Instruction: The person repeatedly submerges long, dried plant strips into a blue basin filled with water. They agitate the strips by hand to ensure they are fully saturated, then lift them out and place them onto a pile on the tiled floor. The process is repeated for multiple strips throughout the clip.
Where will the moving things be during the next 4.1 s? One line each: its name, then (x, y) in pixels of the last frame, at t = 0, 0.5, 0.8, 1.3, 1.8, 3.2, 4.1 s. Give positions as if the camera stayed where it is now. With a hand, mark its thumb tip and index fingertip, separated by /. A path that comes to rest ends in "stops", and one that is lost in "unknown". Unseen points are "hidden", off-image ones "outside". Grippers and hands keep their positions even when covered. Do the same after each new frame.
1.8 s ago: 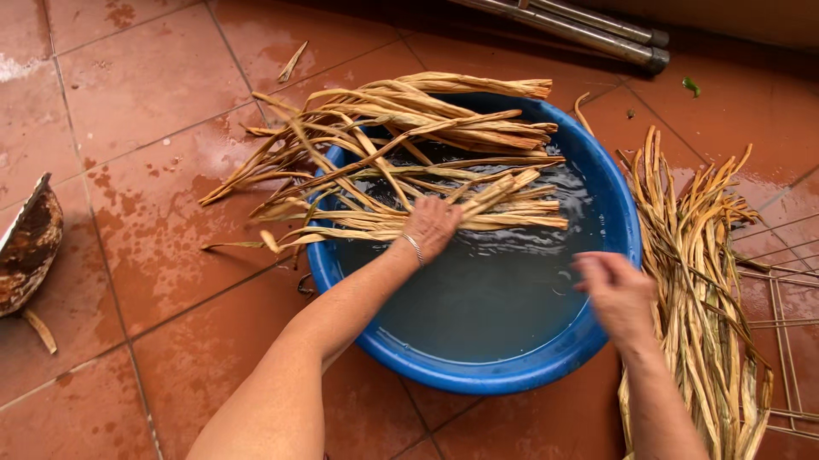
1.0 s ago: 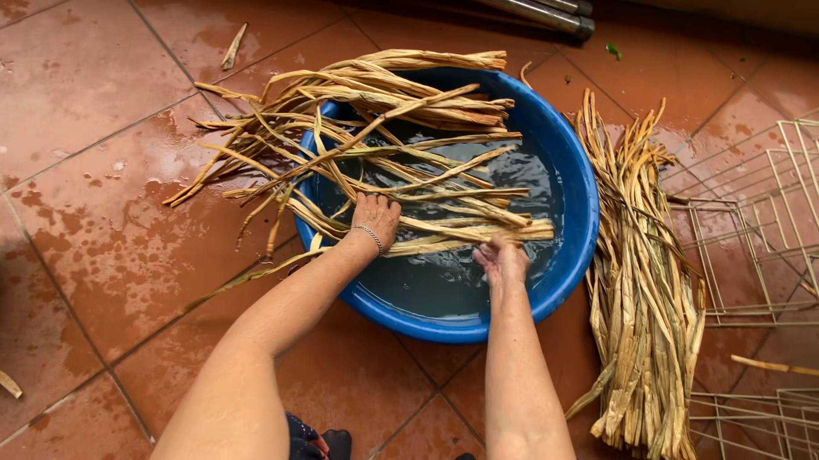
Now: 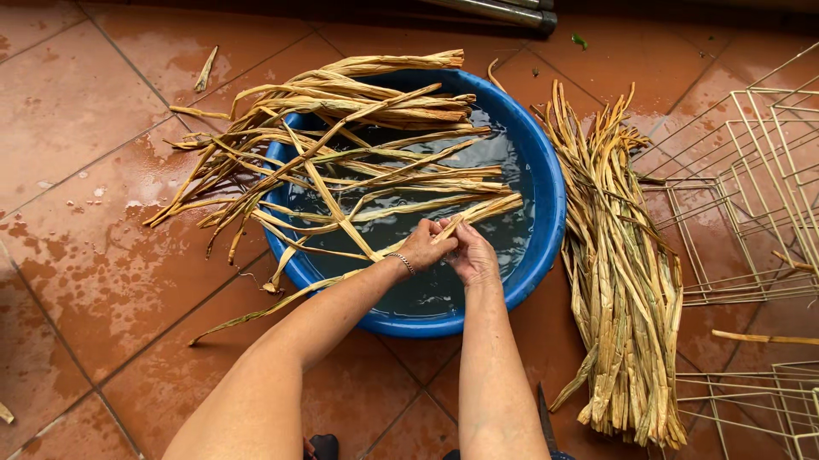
bunch of dried plant strips: (435, 230) (429, 223) (428, 234) (438, 276) (375, 314) (419, 304) (433, 280)
left hand: (446, 237)/(438, 237) (453, 231)/(448, 250) (456, 243)/(447, 257) (419, 295)/(408, 295) (286, 367)/(277, 371) (446, 236)/(443, 249) (439, 279)/(429, 289)
right hand: (460, 222)/(452, 219) (458, 224)/(449, 233) (460, 234)/(461, 234) (486, 238)/(482, 237) (496, 242)/(493, 241) (452, 223)/(453, 229) (478, 226)/(475, 232)

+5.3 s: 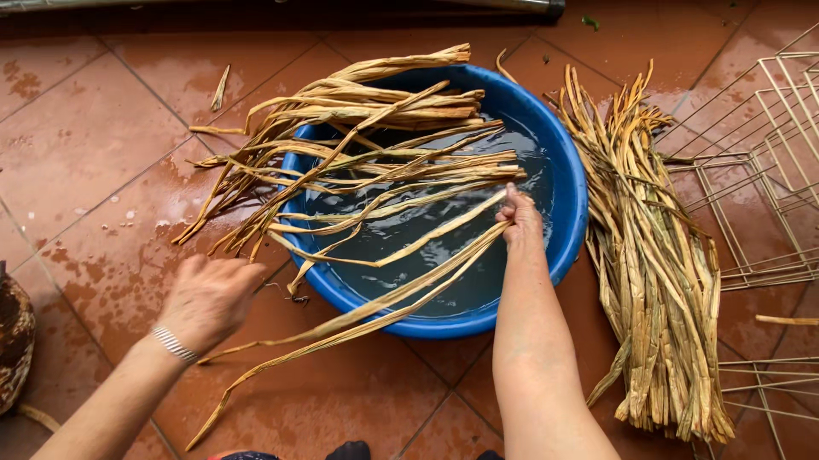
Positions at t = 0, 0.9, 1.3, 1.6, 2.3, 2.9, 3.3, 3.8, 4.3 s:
bunch of dried plant strips: (403, 299) (435, 284) (398, 295) (367, 299) (406, 288) (406, 285) (425, 288) (411, 299) (400, 291)
left hand: (243, 287)/(259, 270) (439, 274)/(430, 274) (339, 342)/(330, 345) (179, 380)/(182, 377) (447, 206)/(441, 189) (445, 235)/(440, 240) (467, 213)/(463, 219) (455, 260)/(453, 257) (366, 325)/(363, 324)
right hand: (509, 185)/(513, 191) (490, 219)/(497, 220) (512, 223)/(516, 221) (516, 226)/(522, 223) (511, 204)/(500, 219) (477, 205)/(479, 203) (468, 210)/(468, 212) (487, 221)/(488, 220) (508, 228)/(508, 227)

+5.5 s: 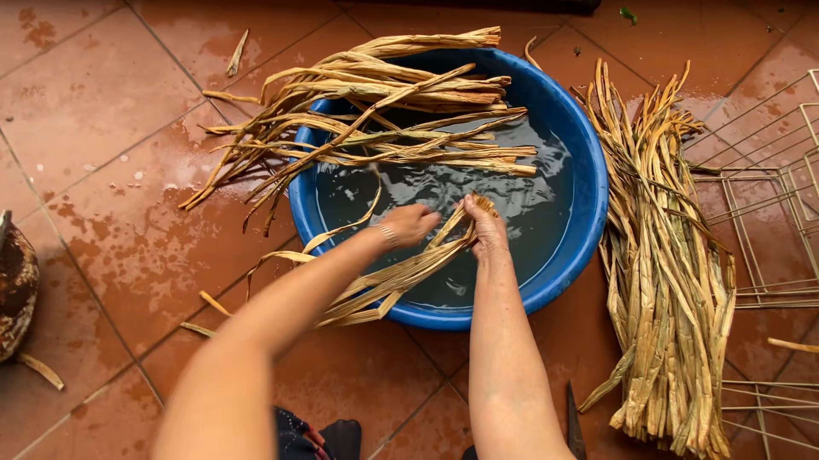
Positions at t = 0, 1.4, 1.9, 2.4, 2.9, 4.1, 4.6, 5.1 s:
bunch of dried plant strips: (390, 281) (369, 291) (370, 302) (367, 308) (390, 346) (384, 313) (386, 314) (388, 293)
left hand: (439, 216)/(429, 220) (209, 309)/(220, 281) (391, 263)/(392, 259) (369, 274)/(360, 277) (280, 115)/(294, 116) (371, 221)/(367, 219) (446, 232)/(437, 239) (409, 272)/(400, 273)
right hand: (467, 199)/(465, 200) (520, 208)/(505, 223) (452, 217)/(449, 223) (467, 208)/(467, 210) (412, 213)/(402, 228) (457, 218)/(456, 222) (453, 213)/(452, 215) (498, 218)/(495, 222)

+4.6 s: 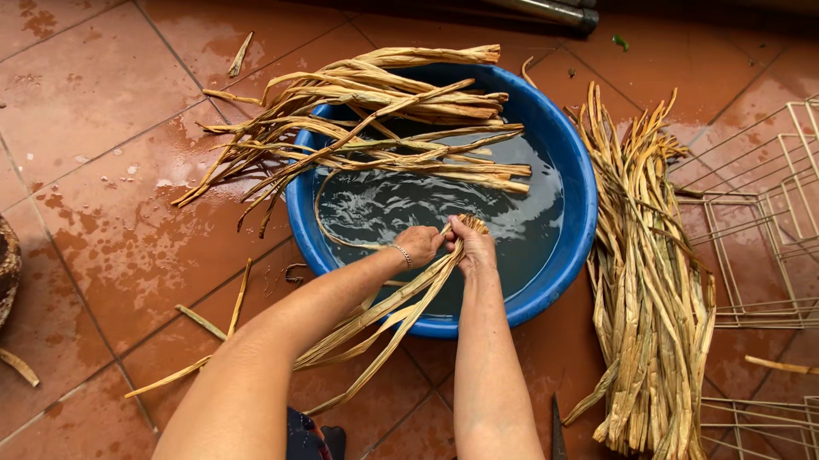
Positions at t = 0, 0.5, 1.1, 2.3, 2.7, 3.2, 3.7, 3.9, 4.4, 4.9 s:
bunch of dried plant strips: (384, 313) (387, 293) (373, 288) (399, 303) (393, 290) (401, 279) (385, 287) (374, 288) (376, 285) (400, 273)
left hand: (446, 234)/(437, 241) (410, 271)/(400, 273) (241, 312)/(237, 313) (458, 223)/(451, 226) (462, 247)/(457, 246) (387, 299)/(384, 296) (273, 344)/(272, 346) (211, 347)/(210, 350) (221, 255)/(238, 213) (423, 182)/(426, 185)
right hand: (454, 216)/(453, 218) (496, 224)/(494, 227) (527, 219)/(524, 223) (463, 212)/(463, 214) (482, 221)/(479, 222) (518, 221)/(513, 220) (520, 221)/(516, 221) (526, 215)/(527, 224) (500, 206)/(497, 213) (512, 199)/(501, 206)

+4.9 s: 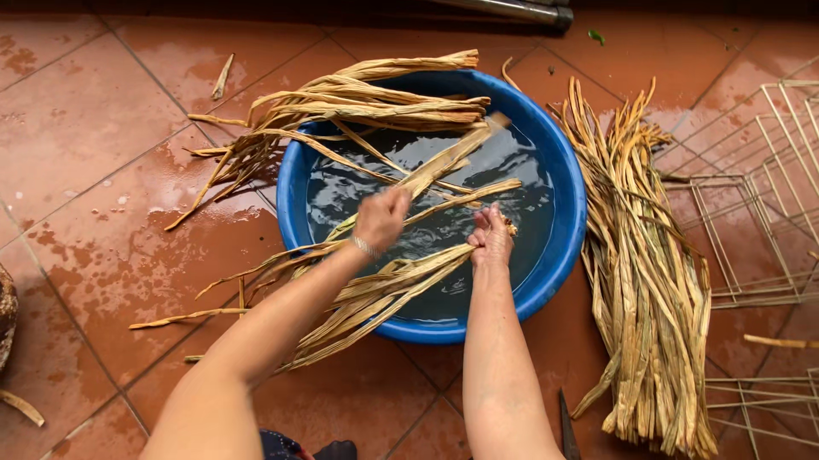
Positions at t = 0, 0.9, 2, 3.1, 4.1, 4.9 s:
bunch of dried plant strips: (390, 287) (401, 300) (369, 295) (396, 290) (402, 276) (388, 285)
left hand: (405, 196)/(408, 199) (458, 228)/(455, 230) (198, 372)/(201, 367) (406, 258)/(402, 257) (433, 267)/(426, 267) (136, 359)/(144, 340)
right hand: (497, 205)/(487, 212) (467, 215)/(463, 218) (515, 225)/(520, 227) (475, 201)/(480, 212) (497, 220)/(502, 226) (529, 220)/(524, 222)

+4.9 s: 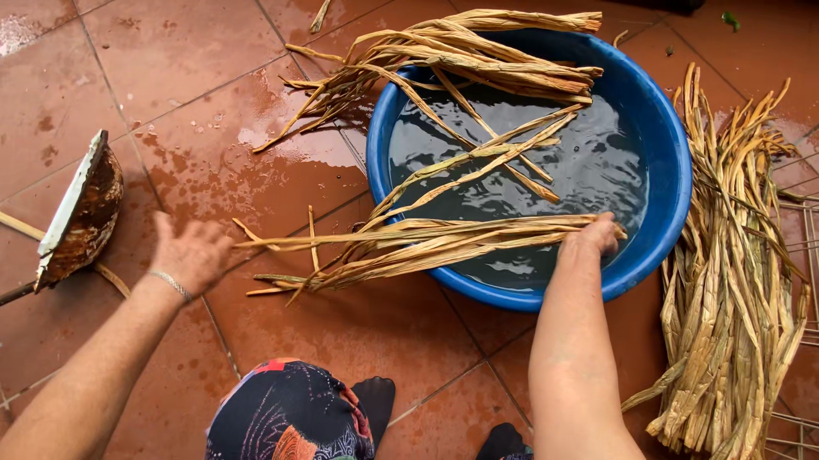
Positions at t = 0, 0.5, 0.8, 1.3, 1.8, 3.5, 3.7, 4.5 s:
bunch of dried plant strips: (442, 241) (519, 229) (628, 209) (510, 218) (521, 216) hidden outside (800, 252)
left hand: (217, 254)/(225, 239) (463, 270)/(474, 193) (415, 219)/(426, 209) (487, 223)/(489, 217) (463, 216)/(471, 210) (472, 192)/(474, 159) (466, 212)/(475, 182) (467, 215)/(475, 198)
right hand: (609, 207)/(602, 208) (712, 185)/(694, 194) outside (568, 210)/(577, 203) (595, 215)/(602, 203) unknown

